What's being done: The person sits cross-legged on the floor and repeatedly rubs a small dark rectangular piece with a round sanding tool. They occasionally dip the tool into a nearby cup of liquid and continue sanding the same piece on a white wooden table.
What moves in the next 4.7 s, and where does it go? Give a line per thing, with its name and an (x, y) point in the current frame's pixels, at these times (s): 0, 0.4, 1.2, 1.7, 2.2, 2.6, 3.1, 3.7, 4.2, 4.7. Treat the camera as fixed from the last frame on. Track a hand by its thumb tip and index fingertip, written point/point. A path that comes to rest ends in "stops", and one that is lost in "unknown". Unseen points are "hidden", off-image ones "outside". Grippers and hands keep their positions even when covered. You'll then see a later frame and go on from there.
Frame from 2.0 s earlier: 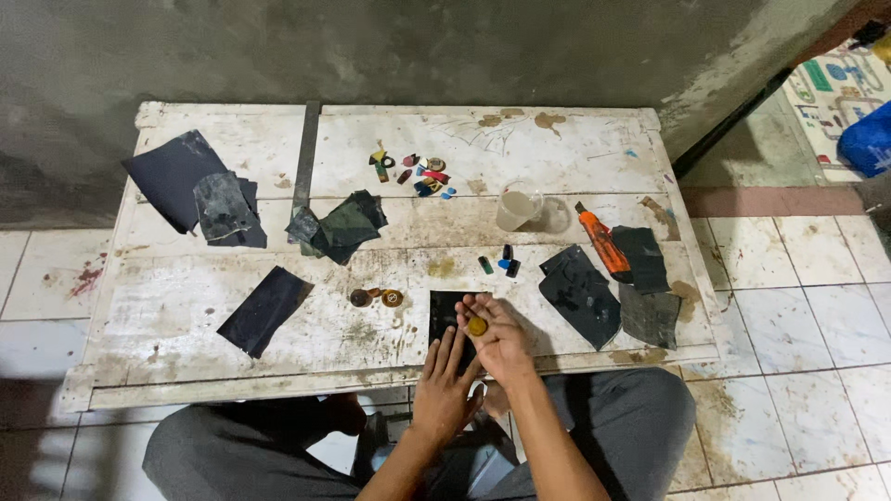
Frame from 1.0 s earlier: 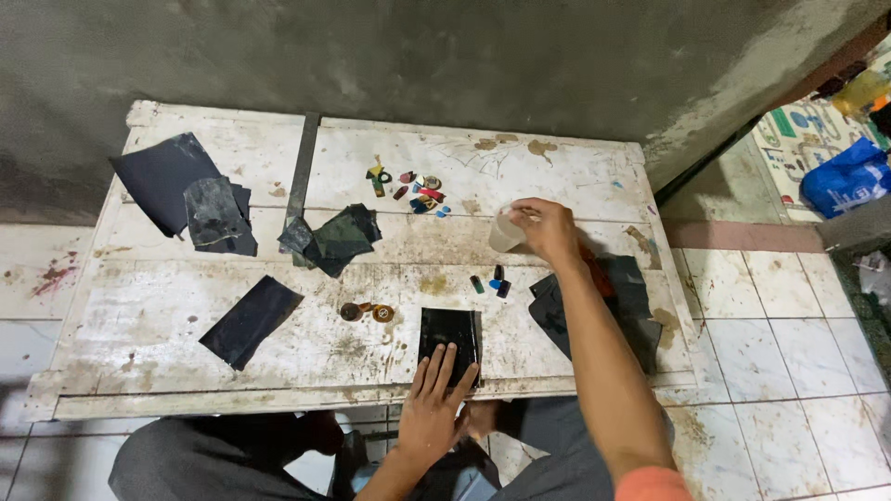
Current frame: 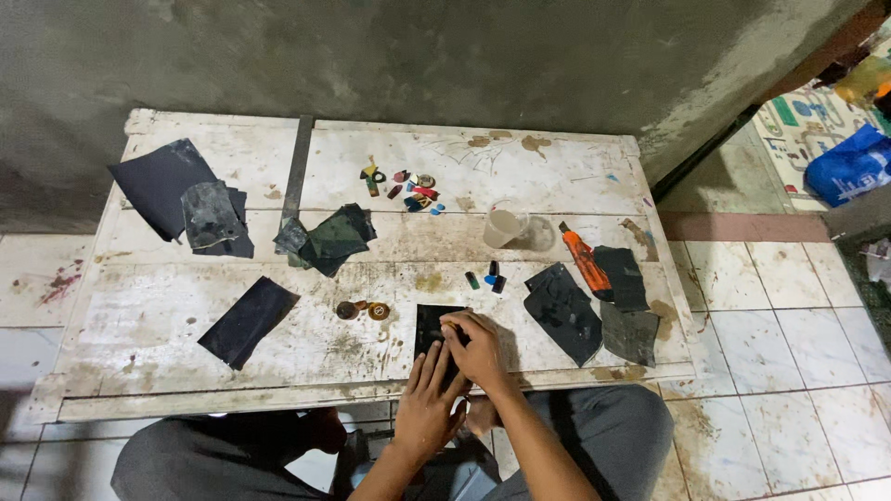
small round amber disc: (451, 326) (453, 328) (450, 329) (453, 331) (443, 328) (447, 360) (439, 322) (453, 318) (445, 345) (439, 327)
left hand: (462, 405)/(470, 363) (463, 403)/(469, 362) (463, 422)/(464, 373) (460, 418)/(462, 369) (451, 399)/(439, 352) (450, 397)/(433, 352) (449, 398)/(433, 353) (450, 398)/(433, 354) (444, 397)/(433, 355) (431, 370)/(429, 324)
right hand: (445, 326)/(439, 319) (445, 327)/(440, 318) (459, 329)/(448, 315) (453, 336)/(450, 324) (442, 334)/(441, 326) (450, 368)/(447, 358) (439, 327)/(440, 319) (446, 333)/(470, 294) (443, 357)/(441, 337) (433, 331)/(435, 323)

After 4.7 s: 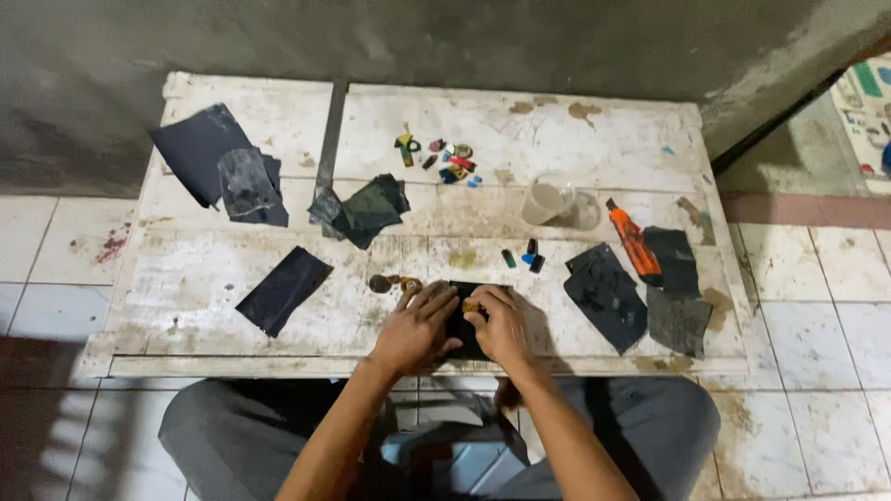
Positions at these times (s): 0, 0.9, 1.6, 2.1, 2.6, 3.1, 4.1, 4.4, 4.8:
small round amber disc: (471, 305) (473, 306) (472, 346) (463, 320) (461, 308) (460, 298) (461, 343) (463, 304) (461, 310)
left hand: (461, 347)/(460, 301) (462, 345)/(458, 298) (465, 346)/(457, 295) (461, 354)/(454, 297) (455, 366)/(453, 293) stops
right hand: (465, 308)/(467, 300) (468, 315)/(473, 309) (467, 347)/(472, 346) (458, 326)/(460, 321) (456, 313)/(458, 307) (457, 307)/(461, 300) (461, 348)/(462, 341) (457, 314)/(460, 306) (457, 318)/(463, 312)

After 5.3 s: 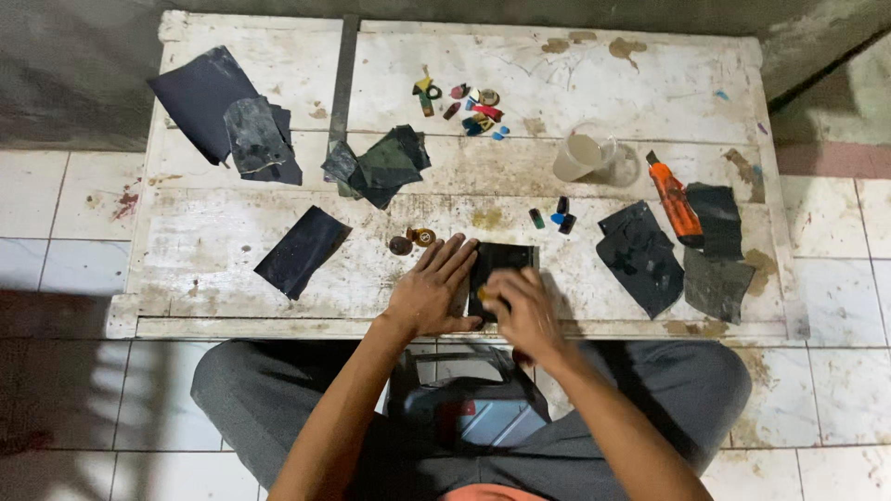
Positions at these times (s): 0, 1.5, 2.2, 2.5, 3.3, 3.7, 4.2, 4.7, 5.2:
small round amber disc: (484, 294) hidden (492, 304) (497, 237) (491, 291) (565, 293) (511, 286) (498, 278) (489, 263)
right hand: (482, 300)/(488, 297) (486, 300)/(493, 295) (490, 310)/(491, 304) (491, 241)/(499, 237) (486, 296)/(492, 294) (581, 299)/(553, 269) (516, 291)/(519, 273) (503, 291)/(504, 275) (489, 272)/(497, 272)

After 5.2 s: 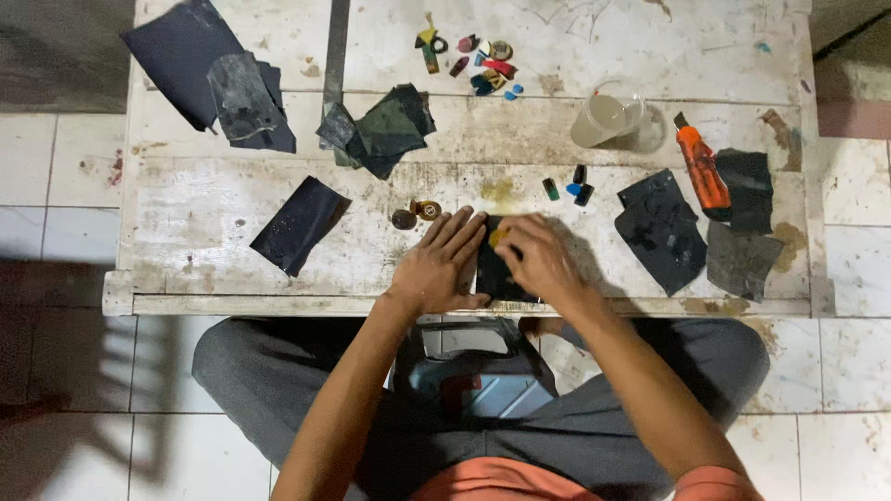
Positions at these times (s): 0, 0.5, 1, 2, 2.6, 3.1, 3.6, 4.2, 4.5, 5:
small round amber disc: (497, 238) hidden hidden hidden (503, 222) (504, 242) (506, 263) (520, 290) (557, 292) (499, 281)
right hand: (496, 247)/(505, 247) (495, 233)/(492, 230) (500, 227)/(499, 224) (500, 249)/(499, 247) (499, 229)/(502, 227) (504, 236)/(507, 232) (501, 272)/(505, 271) (518, 297)/(516, 281) (573, 293)/(553, 269) (493, 288)/(492, 271)

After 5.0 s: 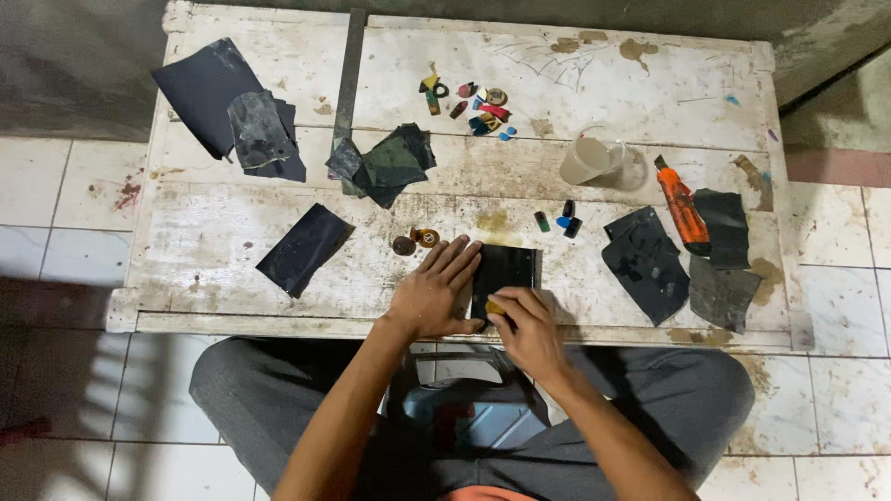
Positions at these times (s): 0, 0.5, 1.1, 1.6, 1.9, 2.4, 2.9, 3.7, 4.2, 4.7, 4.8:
small round amber disc: (494, 306) (487, 310) (486, 310) (484, 259) (487, 308) (483, 299) (482, 253) (482, 310) (488, 270) (488, 251) (490, 256)
left hand: (481, 331)/(480, 258) (482, 331)/(482, 257) (482, 332)/(480, 257) (481, 323)/(485, 307) (483, 329)/(482, 323) (488, 355)/(483, 320) (480, 330)/(479, 323) stops
right hand: (488, 313)/(487, 296) (485, 315)/(481, 303) (485, 316)/(481, 306) (480, 264)/(483, 255) (484, 313)/(479, 305) (480, 304)/(479, 297) (481, 258)/(480, 253) (483, 313)/(480, 308) (490, 269)/(489, 278) (486, 251)/(494, 255) (481, 263)/(492, 268)

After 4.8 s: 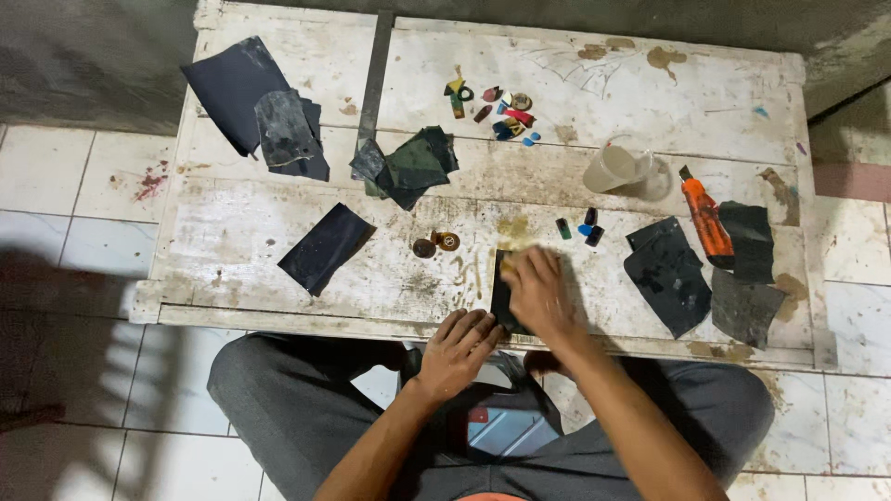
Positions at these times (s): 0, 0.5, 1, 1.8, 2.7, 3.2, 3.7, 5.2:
small round amber disc: (508, 262) (506, 256) (509, 300) (534, 275) (505, 262) (501, 267) (528, 256) (511, 305)
left hand: (496, 338)/(500, 329) (496, 335)/(500, 331) (498, 336)/(501, 331) (510, 346)/(516, 324) (535, 368)/(540, 321) (540, 363)/(542, 319) (536, 343)/(547, 313) (498, 327)/(500, 324)
right hand: (499, 268)/(509, 273) (500, 259)/(515, 268) (512, 306)/(502, 297) (531, 281)/(537, 267) (504, 272)/(499, 256) (504, 271)/(505, 266) (524, 255)/(531, 256) (502, 312)/(509, 304)

